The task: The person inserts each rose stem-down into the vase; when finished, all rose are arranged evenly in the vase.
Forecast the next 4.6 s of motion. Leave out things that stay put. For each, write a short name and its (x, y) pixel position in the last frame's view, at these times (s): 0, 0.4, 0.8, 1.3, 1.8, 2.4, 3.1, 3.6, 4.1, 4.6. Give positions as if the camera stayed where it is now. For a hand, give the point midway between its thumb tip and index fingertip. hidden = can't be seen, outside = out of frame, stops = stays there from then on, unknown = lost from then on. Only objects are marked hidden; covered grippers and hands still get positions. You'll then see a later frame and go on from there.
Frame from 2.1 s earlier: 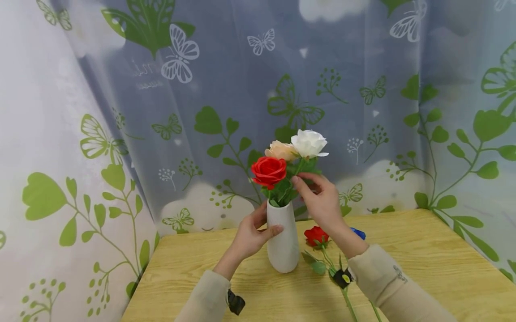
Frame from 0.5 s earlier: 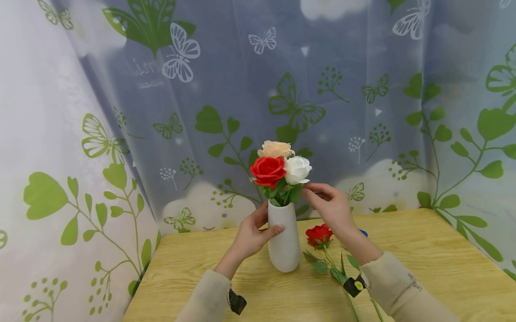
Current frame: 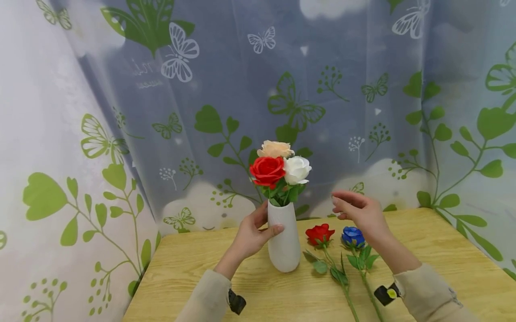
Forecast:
blue rose: (352, 237) (352, 237) (352, 237) (352, 237) (352, 237) (359, 237) (358, 236) (369, 238) (365, 225) (382, 198)
right hand: (329, 196) (345, 206) (351, 222) (355, 247) (357, 256) (357, 262) (356, 262) (361, 263) (354, 252) (359, 223)

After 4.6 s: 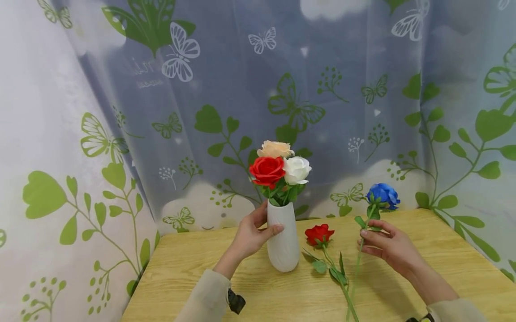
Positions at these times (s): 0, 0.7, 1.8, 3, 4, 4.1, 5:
blue rose: (382, 198) (417, 179) (409, 157) (323, 166) (305, 173) (302, 177) (304, 181)
right hand: (358, 223) (364, 191) (342, 169) (289, 192) (291, 189) (288, 191) (294, 197)

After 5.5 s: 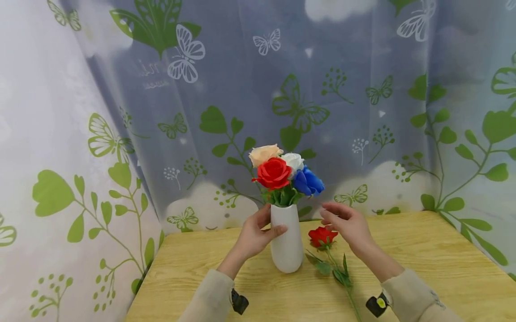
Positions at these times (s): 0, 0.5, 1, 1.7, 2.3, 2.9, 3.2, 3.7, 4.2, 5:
red rose: (322, 238) (322, 238) (322, 238) (323, 237) (324, 237) (328, 229) (339, 209) (370, 180) (407, 159) (460, 140)
right hand: (318, 206) (325, 229) (333, 251) (334, 260) (333, 262) (335, 254) (337, 237) (345, 215) (361, 192) (383, 166)

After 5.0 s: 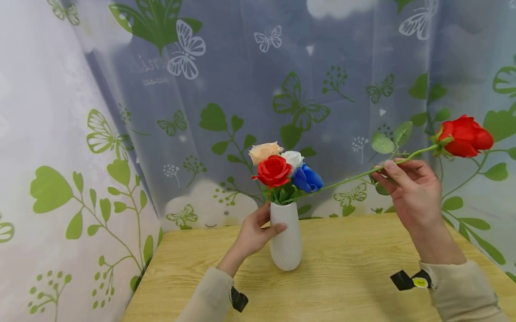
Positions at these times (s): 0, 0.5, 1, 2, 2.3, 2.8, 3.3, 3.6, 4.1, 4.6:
red rose: (464, 138) (433, 122) (416, 106) (406, 101) (396, 99) (350, 123) (323, 145) (315, 144) (290, 155) (298, 157)
right hand: (384, 165) (359, 160) (347, 154) (350, 147) (336, 148) (308, 169) (292, 185) (288, 185) (283, 193) (285, 196)

